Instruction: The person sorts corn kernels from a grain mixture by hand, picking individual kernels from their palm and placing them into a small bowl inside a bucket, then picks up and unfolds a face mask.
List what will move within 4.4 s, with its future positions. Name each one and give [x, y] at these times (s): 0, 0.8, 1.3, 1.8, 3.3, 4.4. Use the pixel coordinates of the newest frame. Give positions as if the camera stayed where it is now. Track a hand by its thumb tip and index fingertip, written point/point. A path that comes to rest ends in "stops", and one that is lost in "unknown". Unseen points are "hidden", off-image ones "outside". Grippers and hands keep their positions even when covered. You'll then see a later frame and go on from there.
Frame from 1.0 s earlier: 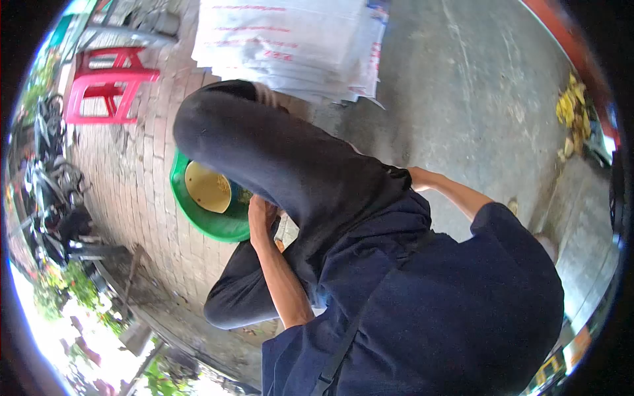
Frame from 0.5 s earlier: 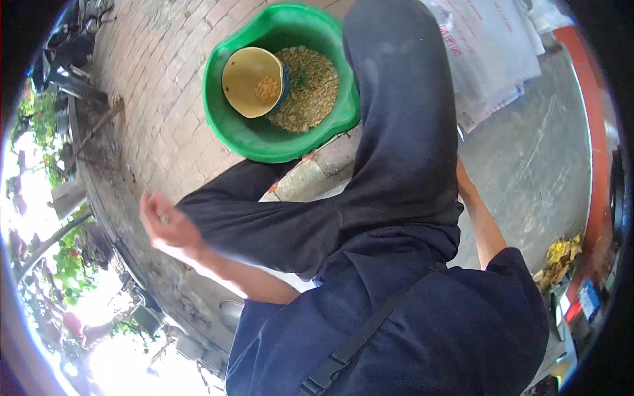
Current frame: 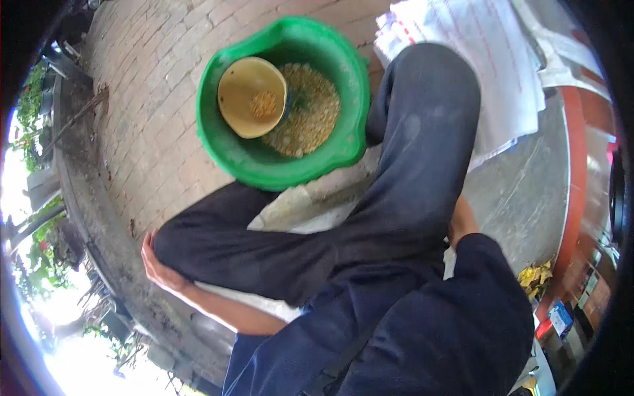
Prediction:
light blue-grey face mask: hidden hidden hidden [422, 241] [388, 187] [344, 159]
left hand: [144, 248]/[148, 233] [145, 256]/[148, 242] [147, 258]/[149, 241] [216, 162]/[202, 154] [345, 212]/[329, 212] [181, 337]/[149, 362]
right hand: [408, 134]/[405, 127] [403, 156]/[403, 144] [411, 149]/[413, 139] [436, 237]/[449, 229] [481, 224]/[470, 215] [503, 323]/[509, 281]

